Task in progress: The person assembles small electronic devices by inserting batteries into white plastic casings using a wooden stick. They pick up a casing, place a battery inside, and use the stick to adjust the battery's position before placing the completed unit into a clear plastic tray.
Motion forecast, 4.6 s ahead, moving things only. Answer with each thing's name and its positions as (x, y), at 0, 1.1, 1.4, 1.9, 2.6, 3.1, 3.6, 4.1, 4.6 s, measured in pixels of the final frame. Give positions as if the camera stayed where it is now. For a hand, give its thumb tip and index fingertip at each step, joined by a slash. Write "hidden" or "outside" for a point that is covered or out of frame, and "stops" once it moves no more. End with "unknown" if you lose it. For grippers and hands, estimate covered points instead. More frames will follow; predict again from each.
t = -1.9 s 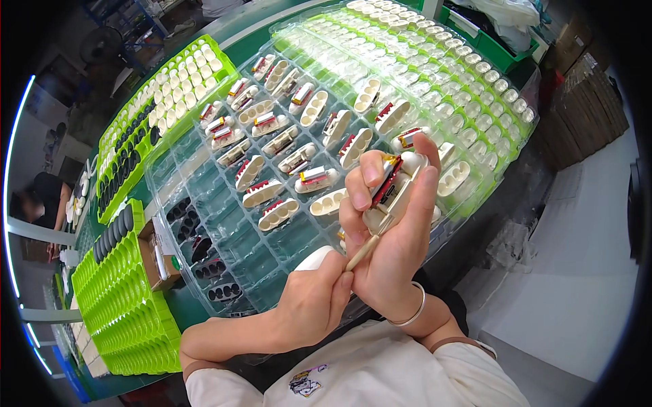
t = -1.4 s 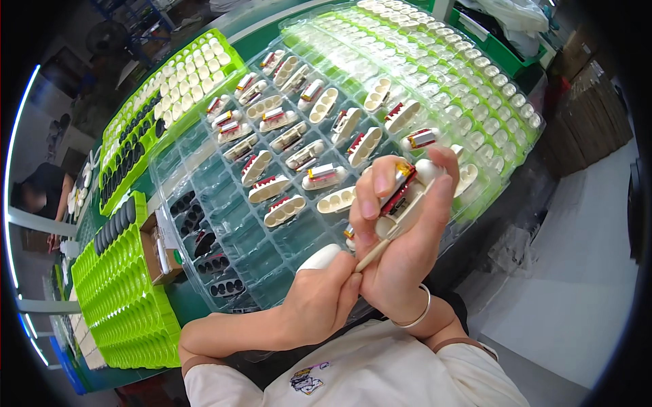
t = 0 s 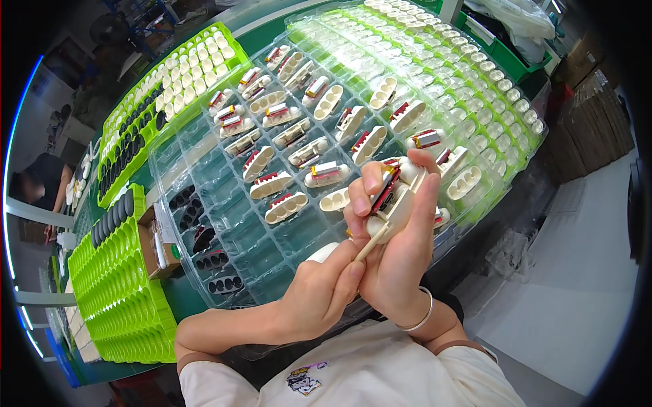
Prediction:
wooden stick: (365, 251) (368, 254) (370, 254) (376, 264) (268, 219) (263, 251) (259, 217) (265, 227) (294, 337)
white lidded casing with battery: (393, 198) (396, 202) (397, 202) (404, 210) (359, 204) (361, 214) (362, 196) (369, 214) (380, 250)
left hand: (357, 267)/(370, 248) (362, 267)/(367, 273) (362, 266)/(368, 272) (364, 277)/(364, 294) (334, 233)/(325, 192) (338, 240)/(321, 209) (325, 222)/(316, 188) (337, 247)/(329, 203) (338, 277)/(346, 280)
right hand: (444, 175)/(411, 146) (453, 177)/(414, 144) (455, 180)/(415, 145) (466, 194)/(424, 161) (350, 238)/(373, 166) (355, 233)/(382, 189) (362, 224)/(376, 189) (365, 245)/(372, 187) (378, 257)/(395, 205)

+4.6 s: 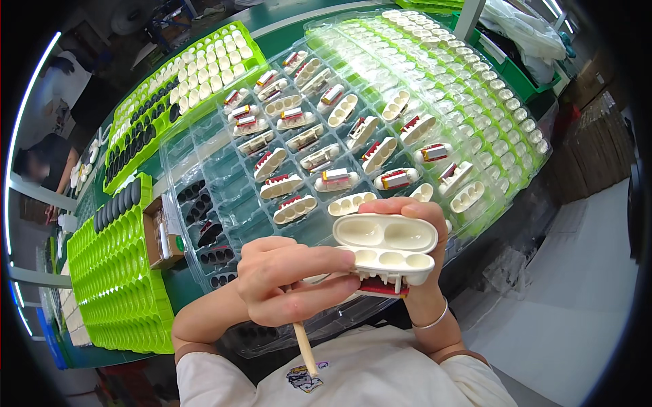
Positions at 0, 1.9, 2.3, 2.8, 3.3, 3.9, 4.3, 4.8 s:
wooden stick: (300, 331) (291, 191) (253, 196) (252, 194) (249, 192) (267, 211) (285, 224) (265, 224)
white lidded casing with battery: (385, 254) (309, 236) stops
white casing insert with battery: (295, 210) (296, 206) (289, 196) (286, 182) (285, 176) (306, 208) (326, 224) (319, 197)
white oval lid: hidden hidden hidden hidden (432, 32) (372, 148) (354, 192) (365, 202)
left hand: (345, 276)/(354, 278) (301, 210)/(295, 198) (296, 184)/(281, 180) (279, 166)/(280, 170) (279, 164)/(288, 159) (311, 214)/(326, 163) (326, 251)/(340, 193) (318, 211)/(319, 172)
right hand: (384, 259)/(403, 211) (457, 197)/(465, 171) (464, 73)/(460, 65) (436, 46)/(439, 43) (437, 39)/(438, 29) (377, 138)/(346, 129) (357, 197)/(345, 159) (354, 226)/(359, 164)

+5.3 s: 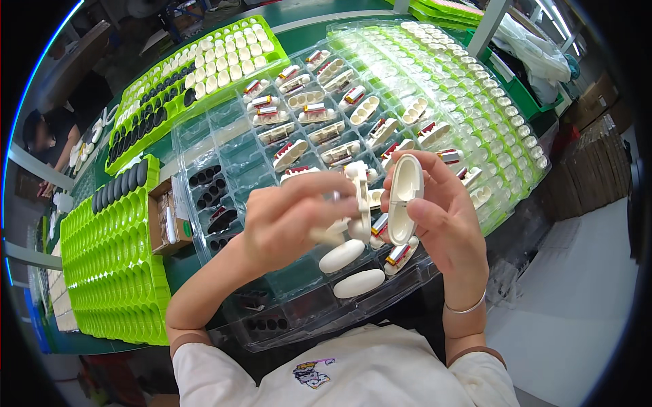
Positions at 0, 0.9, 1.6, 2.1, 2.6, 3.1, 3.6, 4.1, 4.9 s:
wooden stick: (321, 235) (313, 267) (314, 267) (312, 267) (309, 267) (322, 269) (329, 269) (326, 255) (208, 137)
white casing insert with battery: (354, 201) (360, 209) (360, 212) (361, 214) (362, 216) (364, 213) (372, 210) (380, 203) (399, 206)
white oval lid: (404, 199) (384, 214) (385, 216) (386, 218) (382, 221) (380, 216) (383, 214) (389, 205) (409, 206)
left hand: (340, 209)/(352, 198) (344, 235)/(347, 240) (342, 236)/(346, 244) (341, 235)/(344, 246) (339, 240)/(344, 248) (344, 243)/(359, 242) (341, 232)/(368, 219) (341, 231)/(360, 213) (225, 153)/(221, 150)
right hand: (408, 206)/(398, 157) (371, 229)/(377, 179) (372, 231)/(379, 180) (372, 232)/(377, 180) (373, 236)/(374, 184) (367, 211)/(364, 188) (398, 195)/(365, 164) (398, 192)/(382, 155) (418, 188)/(401, 158)

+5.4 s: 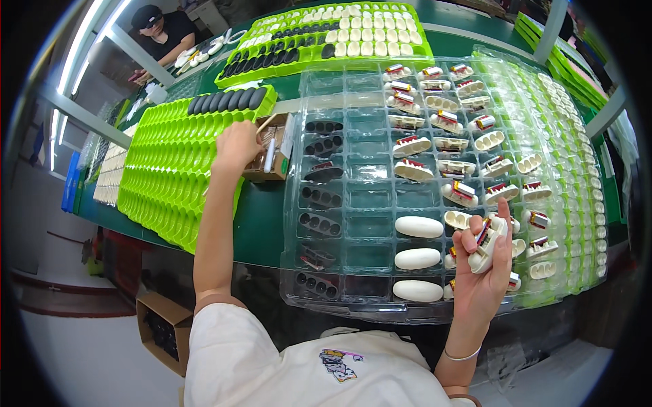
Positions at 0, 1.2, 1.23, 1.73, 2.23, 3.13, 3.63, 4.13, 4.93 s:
wooden stick: (261, 126) (444, 216) (443, 215) (453, 224) (484, 236) (470, 273) (469, 273) (471, 271) (438, 202)
white casing insert with battery: (484, 242) (489, 234) (488, 233) (488, 232) (498, 233) (525, 248) (528, 250) (516, 250) (487, 224)
white oval lid: (492, 245) (507, 242) (506, 241) (501, 238) (515, 242) (549, 260) (553, 260) (547, 258) (514, 235)
left hand: (257, 149)/(255, 146) (451, 254)/(448, 249) (453, 254)/(449, 250) (468, 254)/(465, 248) (478, 250)/(461, 252) (457, 280)/(467, 270) (457, 281)/(458, 277) (460, 281)/(462, 274) (477, 220)/(477, 209)
right hand: (507, 236)/(500, 201) (502, 233)/(519, 203) (502, 233)/(518, 203) (508, 230)/(514, 203) (524, 230)/(521, 203) (556, 259)/(565, 225) (556, 264)/(569, 229) (537, 260)/(551, 229) (486, 239)/(507, 203)

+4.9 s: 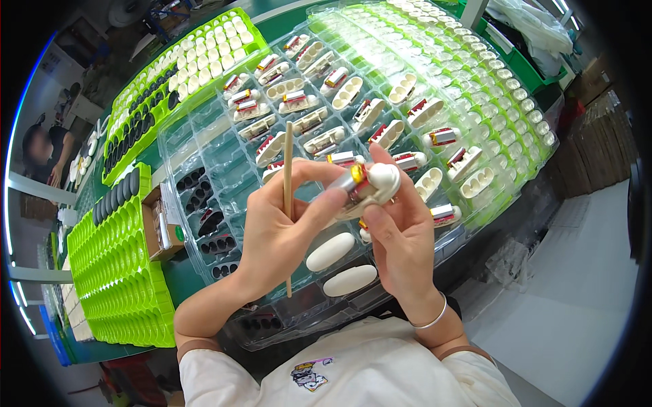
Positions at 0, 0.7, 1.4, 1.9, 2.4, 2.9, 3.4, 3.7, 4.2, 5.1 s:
wooden stick: (288, 203) (287, 207) (277, 164) (273, 149) (263, 134) (333, 213) (294, 180) (289, 183) (286, 195) (278, 195)
white casing insert with battery: (365, 187) (363, 188) (304, 193) stops
white oval lid: (375, 198) (382, 181) (304, 199) (303, 189) stops
white casing insert with battery: (277, 171) (277, 171) (277, 171) (287, 166) (283, 151) (350, 194) (355, 184) (357, 187) (359, 191) (352, 198)
left hand: (342, 195)/(342, 180) (353, 210)/(342, 165) (295, 179)/(296, 180) (283, 171)/(279, 158) (282, 160)/(276, 151) (339, 208)/(338, 189) (336, 207)/(338, 159) (335, 208)/(338, 167) (342, 212)/(343, 169) (350, 221)/(345, 156)
right hand: (367, 207)/(378, 150) (371, 207)/(381, 160) (454, 396)/(481, 395) outside (416, 221)/(421, 173) (356, 202)/(350, 175) (379, 190)/(366, 175) (377, 194)/(370, 181) (379, 203)/(376, 185) (357, 220)/(361, 207)

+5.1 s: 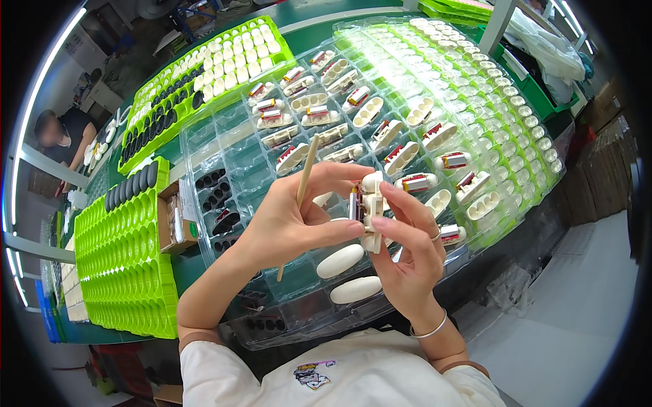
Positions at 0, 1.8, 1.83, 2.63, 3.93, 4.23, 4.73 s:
wooden stick: (300, 201) (291, 194) (293, 193) (306, 192) (308, 215) stops
white casing insert with battery: (368, 211) (342, 183) (342, 182) (350, 211) (371, 216) (372, 216) (372, 222)
white oval lid: hidden (447, 46) (447, 46) (391, 166) (396, 217) (397, 219) (384, 224)
left hand: (363, 231)/(364, 172) (337, 194)/(338, 170) (338, 195)/(339, 171) (347, 219)/(354, 171) (367, 233)/(366, 200) stops
right hand: (369, 232)/(375, 219) (454, 50)/(451, 47) (455, 50)/(452, 47) (414, 173)/(410, 153) (384, 227)/(399, 187) (383, 228)/(397, 187) (381, 233)/(385, 189)

